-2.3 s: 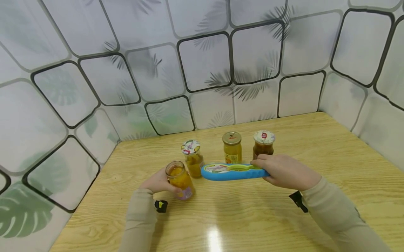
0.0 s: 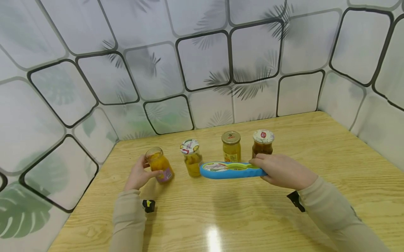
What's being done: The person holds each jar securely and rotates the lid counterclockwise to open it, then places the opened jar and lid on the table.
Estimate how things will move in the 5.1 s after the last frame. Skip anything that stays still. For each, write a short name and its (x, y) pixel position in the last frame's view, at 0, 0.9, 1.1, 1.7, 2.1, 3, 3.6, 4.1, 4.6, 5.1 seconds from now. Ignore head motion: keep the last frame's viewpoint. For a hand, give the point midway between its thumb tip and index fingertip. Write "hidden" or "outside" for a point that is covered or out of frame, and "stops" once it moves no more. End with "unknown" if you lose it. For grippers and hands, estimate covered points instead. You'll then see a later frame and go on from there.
jar of orange fruit with purple label: (160, 166) (158, 165) (156, 166) (152, 164) (150, 160) (154, 163) (155, 162) (154, 162) (152, 162) (155, 164)
white printed jar lid: (215, 167) hidden hidden (175, 159) (169, 169) (164, 191) (170, 192) stops
blue and green jar opener: (232, 171) (228, 156) (224, 154) (192, 172) (186, 180) (181, 198) (180, 199) (182, 197) (191, 184) (208, 155)
right hand: (254, 169) (247, 167) (243, 172) (204, 184) (197, 191) (188, 205) (187, 205) (189, 202) (200, 190) (217, 163)

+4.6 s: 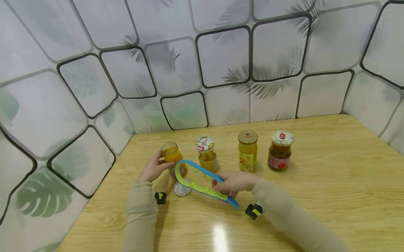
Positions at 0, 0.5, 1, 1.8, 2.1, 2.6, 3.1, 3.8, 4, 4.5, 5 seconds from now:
blue and green jar opener: (205, 181) (224, 154) (255, 134) (301, 122) (312, 121) (312, 122) (312, 124) stops
left hand: (172, 157) (172, 157) (171, 156) (171, 156) (170, 156) (166, 149) (167, 145) (186, 147) (193, 148) (202, 148) (206, 146)
right hand: (213, 188) (233, 163) (264, 145) (310, 135) (320, 132) stops

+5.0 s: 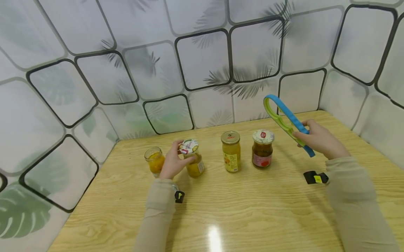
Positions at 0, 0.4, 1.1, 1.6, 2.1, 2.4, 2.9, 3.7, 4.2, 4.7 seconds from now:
jar of yellow fruit pieces: (195, 165) (195, 165) (195, 163) (196, 164) (200, 167) (203, 169) (207, 174) (211, 176) stops
white fruit-patterned jar lid: (189, 146) (189, 146) (189, 146) (191, 148) (196, 151) (199, 153) (204, 158) (208, 160) stops
left hand: (190, 148) (193, 149) (196, 153) (198, 156) (204, 160) (208, 162) (212, 168) (216, 170) stops

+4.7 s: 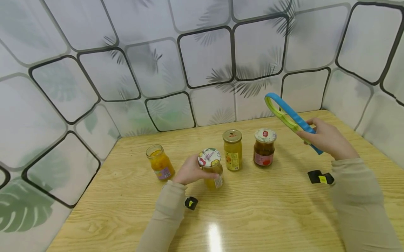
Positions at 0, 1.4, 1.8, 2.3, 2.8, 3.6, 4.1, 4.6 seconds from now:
blue and green jar opener: (292, 120) (277, 112) (264, 121) (248, 134) (238, 144) (231, 153) stops
white fruit-patterned jar lid: (209, 157) (207, 148) (207, 147) (209, 148) (210, 148) stops
left hand: (217, 166) (216, 155) (216, 155) (217, 155) (218, 157) stops
right hand: (299, 127) (293, 127) (284, 134) (269, 144) (258, 152) (254, 157) stops

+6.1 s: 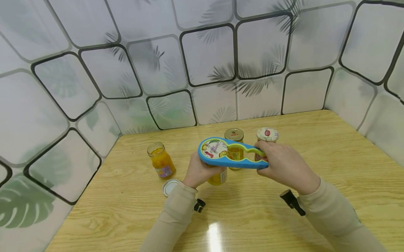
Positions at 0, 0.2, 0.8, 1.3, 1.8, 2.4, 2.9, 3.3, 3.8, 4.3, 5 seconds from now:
blue and green jar opener: (234, 154) (234, 154) (234, 154) (234, 155) (236, 156) (237, 158) (239, 161) (241, 163) (242, 164) stops
jar of yellow fruit pieces: (217, 175) (217, 175) (218, 175) (218, 176) (220, 178) (220, 182) (222, 185) (222, 187) (223, 189) (224, 191) (224, 194)
white fruit-patterned jar lid: (214, 149) (214, 149) (214, 149) (214, 150) (216, 152) (217, 155) (218, 158) (219, 160) (221, 163) (222, 165) (224, 168)
right hand: (257, 159) (257, 159) (259, 161) (259, 162) (261, 161) (262, 162) (263, 163) (264, 162) stops

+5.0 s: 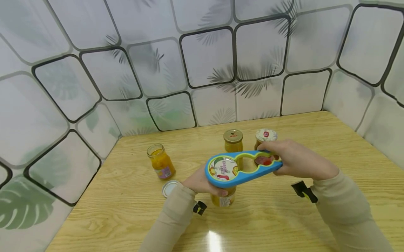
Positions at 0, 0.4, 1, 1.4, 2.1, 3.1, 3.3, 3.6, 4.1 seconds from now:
blue and green jar opener: (243, 167) (244, 169) (244, 169) (244, 169) (243, 167) (243, 157) (244, 157) (244, 159) (244, 163)
jar of yellow fruit pieces: (223, 195) (224, 197) (224, 197) (224, 197) (223, 192) (217, 175) (212, 170) (206, 162) (200, 160)
white fruit-patterned jar lid: (223, 169) (225, 171) (225, 172) (225, 171) (223, 164) (225, 152) (225, 153) (225, 155) (225, 160)
left hand: (229, 177) (231, 180) (231, 181) (232, 181) (231, 180) (223, 166) (220, 160) (213, 157) (205, 155)

